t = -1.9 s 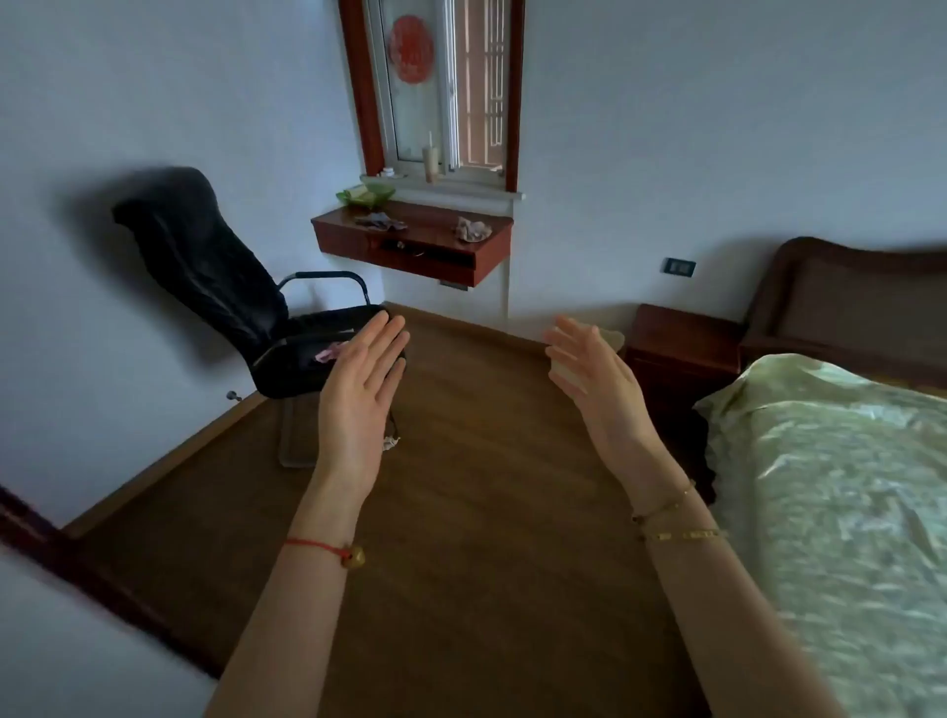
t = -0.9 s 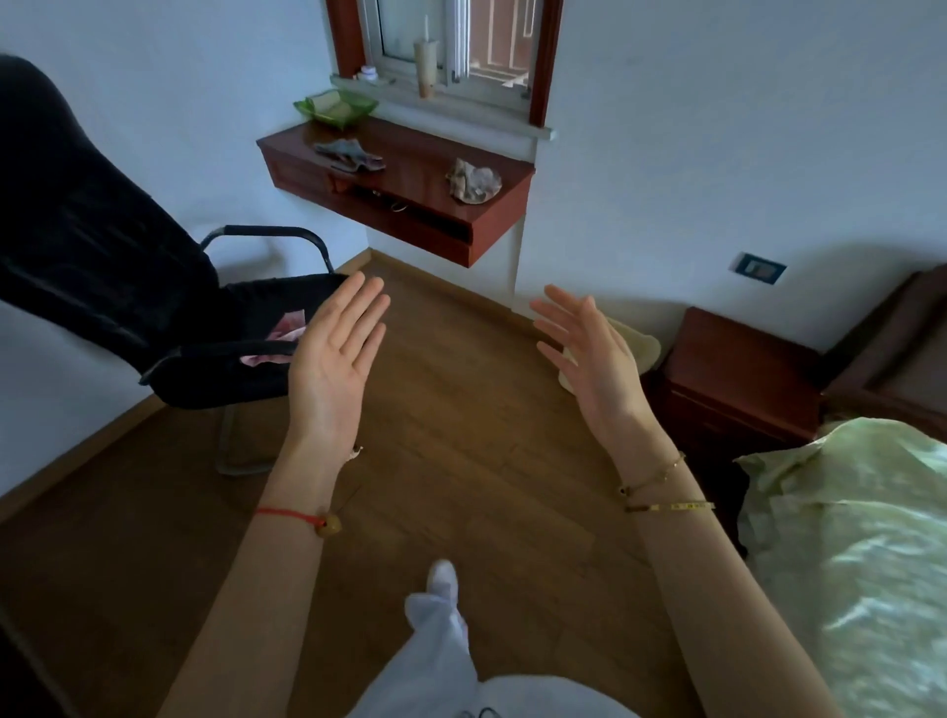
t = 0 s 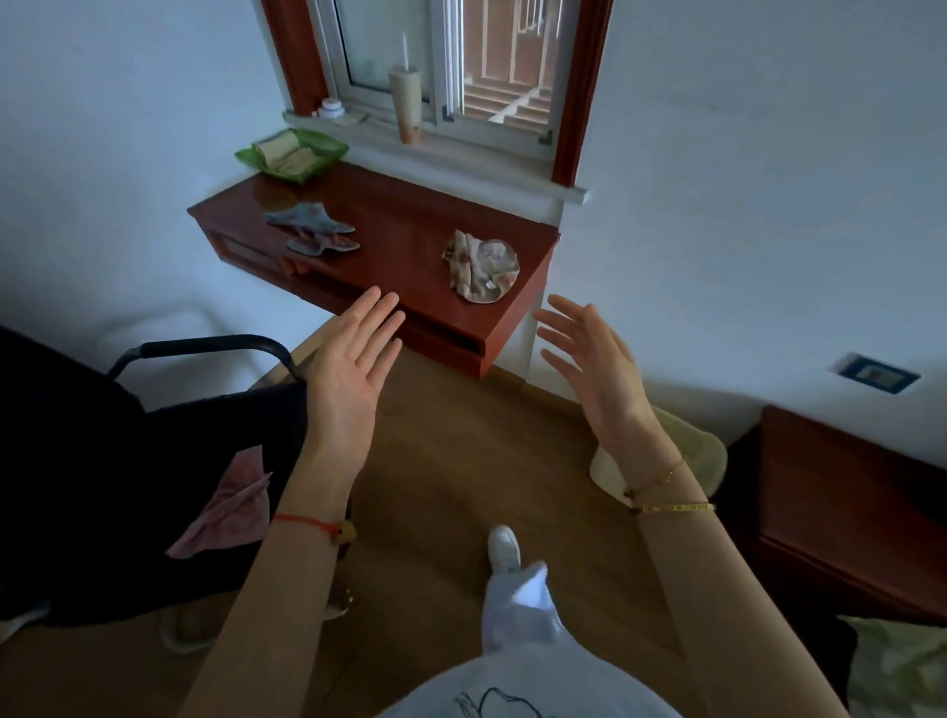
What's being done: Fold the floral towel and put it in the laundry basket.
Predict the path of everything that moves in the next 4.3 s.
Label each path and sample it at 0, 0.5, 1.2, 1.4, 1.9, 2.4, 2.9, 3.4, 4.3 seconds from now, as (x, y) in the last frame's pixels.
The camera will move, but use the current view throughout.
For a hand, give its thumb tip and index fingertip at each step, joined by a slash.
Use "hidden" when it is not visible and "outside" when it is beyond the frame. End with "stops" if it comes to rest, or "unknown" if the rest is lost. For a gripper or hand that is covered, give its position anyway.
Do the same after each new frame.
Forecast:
pink and white floral towel: (482, 268) (482, 268) (482, 268) (480, 266) (480, 279) (479, 227) (465, 164) (454, 95) (453, 242)
left hand: (352, 315)/(379, 288) (389, 191)/(403, 181) (440, 220)/(441, 211) (454, 261)/(458, 249) (462, 290)/(464, 282) (429, 190)/(428, 191) (408, 74)/(411, 70) outside (409, 156)/(411, 158)
right hand: (587, 304)/(547, 300) (547, 176)/(522, 179) (506, 219)/(495, 220) (502, 250)/(494, 248) (501, 266)/(497, 267) (517, 157)/(513, 149) (535, 70)/(530, 62) outside (498, 163)/(495, 160)

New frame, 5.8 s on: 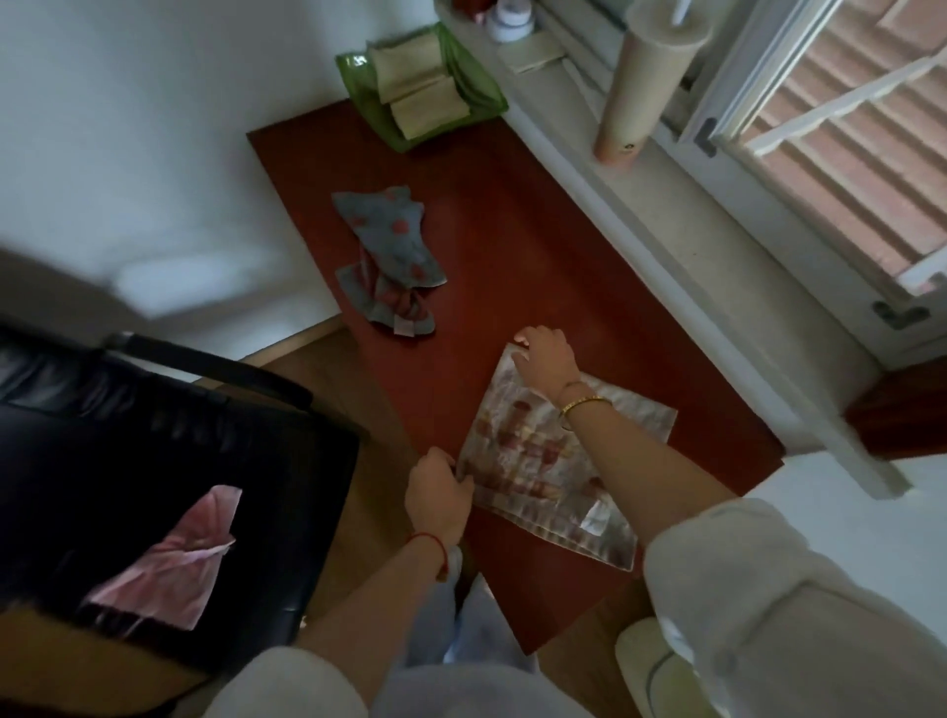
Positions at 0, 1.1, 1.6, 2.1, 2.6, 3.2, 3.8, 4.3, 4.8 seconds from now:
pink and white floral towel: (550, 466) (616, 452) (578, 501) (556, 500) (549, 496) (537, 497) (556, 479) (605, 451) (569, 498)
left hand: (464, 473)/(455, 471) (505, 396)/(530, 371) (534, 391)/(548, 380) (488, 448)/(502, 449) (463, 494)/(479, 494) (474, 488)/(457, 471) (491, 444)/(487, 424) (551, 420)/(566, 400) (555, 431)/(564, 429)
right hand: (516, 347)/(519, 338) (776, 435)/(798, 415) (733, 468)/(742, 445) (654, 508)/(643, 494) (612, 578)/(597, 565) (518, 421)/(520, 410) (556, 401)/(558, 395) (674, 459)/(690, 442) (636, 464)/(648, 453)

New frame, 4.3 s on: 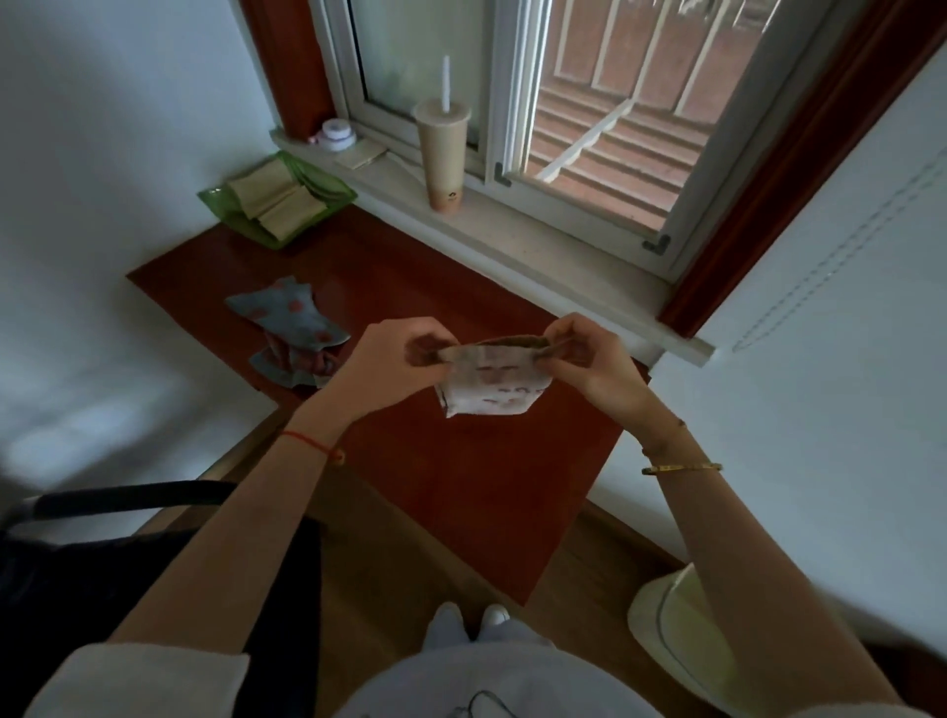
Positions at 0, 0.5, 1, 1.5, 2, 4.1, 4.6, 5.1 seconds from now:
pink and white floral towel: (494, 378) (499, 442) (496, 474) (498, 478) (563, 471) hidden (659, 619) (667, 621)
left hand: (449, 369)/(455, 352) (469, 399)/(475, 394) (466, 517)/(474, 506) (469, 459)/(457, 439) (534, 450)/(526, 435) unknown
right hand: (541, 365)/(544, 348) (536, 401)/(542, 390) (548, 511)/(529, 495) (531, 456)/(534, 439) (599, 470)/(603, 463) unknown

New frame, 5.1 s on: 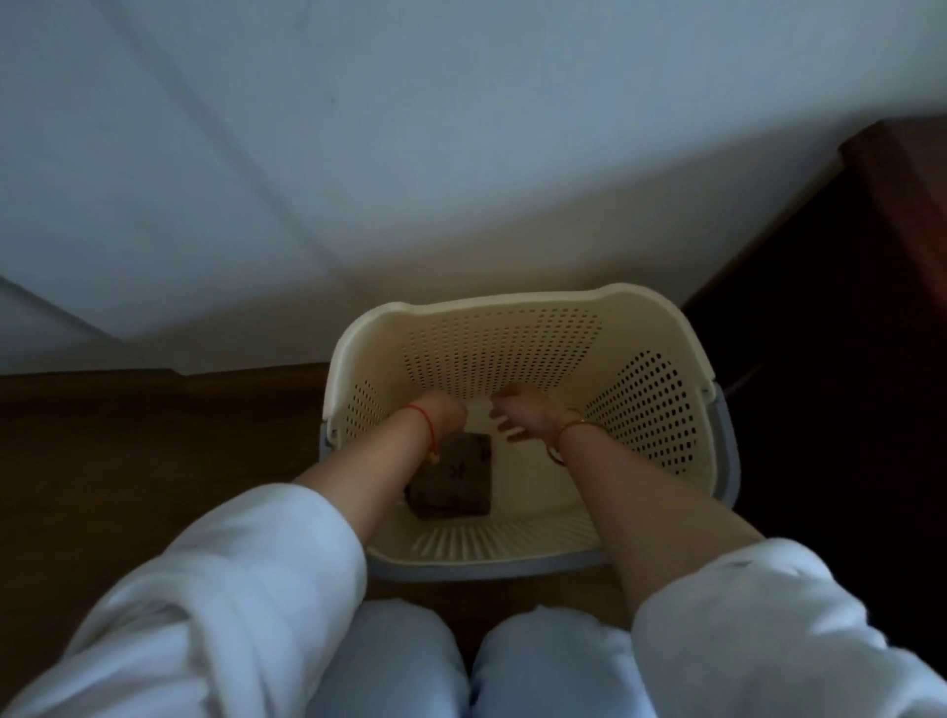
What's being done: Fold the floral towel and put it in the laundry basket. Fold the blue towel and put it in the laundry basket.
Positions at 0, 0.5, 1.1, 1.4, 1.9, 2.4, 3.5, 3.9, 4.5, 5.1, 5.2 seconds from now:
left hand: (465, 414)/(459, 419) (271, 273)/(314, 266) unknown
right hand: (494, 402)/(492, 406) (499, 301)/(484, 338) unknown

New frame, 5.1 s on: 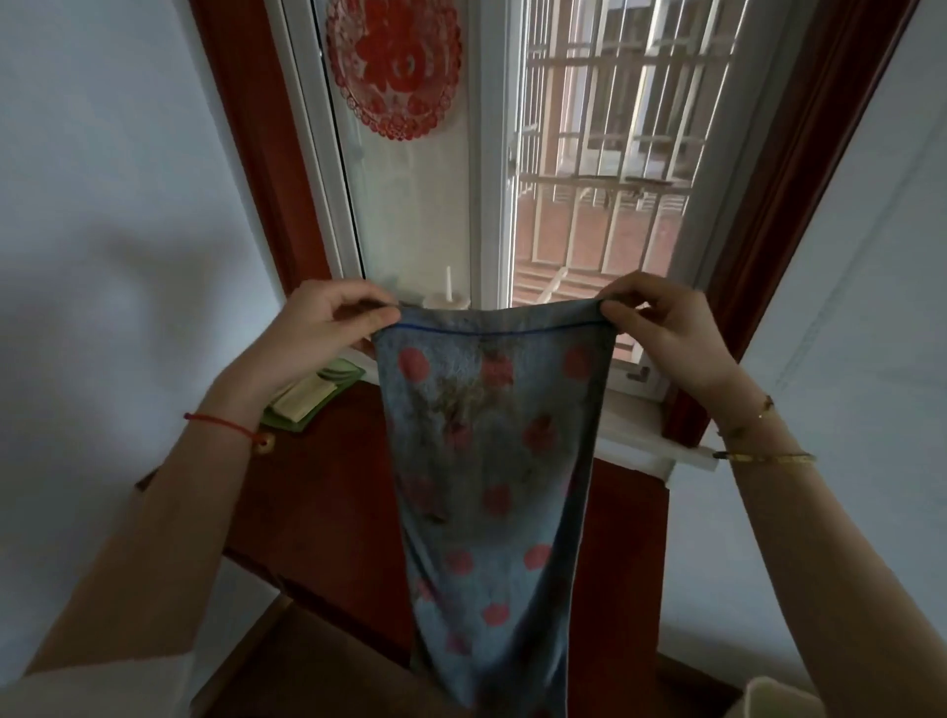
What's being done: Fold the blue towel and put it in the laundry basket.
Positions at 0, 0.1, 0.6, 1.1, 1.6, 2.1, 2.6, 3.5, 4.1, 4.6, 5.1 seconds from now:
blue and pink polka-dot towel: (493, 481) (496, 482) (507, 466) (506, 499) (502, 499) (500, 511) (504, 490) (502, 513) (506, 551) (501, 561) (498, 565)
left hand: (394, 316)/(404, 315) (417, 330)/(422, 327) (446, 397)/(446, 396) (449, 550)/(453, 550) (447, 485)/(436, 482) (451, 537)/(431, 538) (449, 513)/(443, 508) (445, 463)/(446, 454) (450, 579)/(454, 571) (447, 575)/(429, 576) (446, 574)/(435, 574)
right hand: (607, 305)/(598, 304) (594, 323)/(587, 322) (564, 392)/(560, 393) (568, 546)/(561, 545) (530, 453)/(525, 458) (456, 453)/(451, 452) (500, 421)/(497, 416) (585, 454)/(583, 448) (579, 568)/(572, 560) (512, 517)/(506, 519) (457, 524)/(453, 521)

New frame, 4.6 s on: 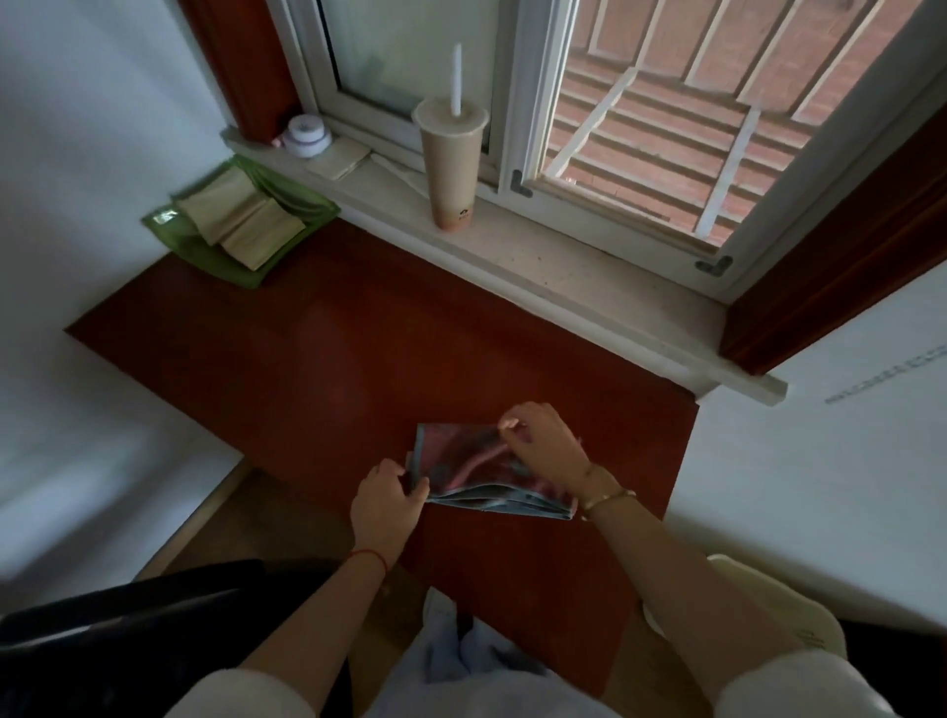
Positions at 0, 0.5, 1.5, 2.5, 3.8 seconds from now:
blue and pink polka-dot towel: (488, 471) (485, 475) (569, 441) (537, 434) (609, 495)
left hand: (426, 481)/(405, 478) (424, 478)/(413, 474) (512, 351)/(512, 308) (509, 407)/(517, 400) (575, 481)/(570, 472)
right hand: (508, 429)/(501, 428) (442, 425)/(438, 418) (632, 333)/(618, 310) (587, 408)/(579, 397) (646, 499)/(648, 503)

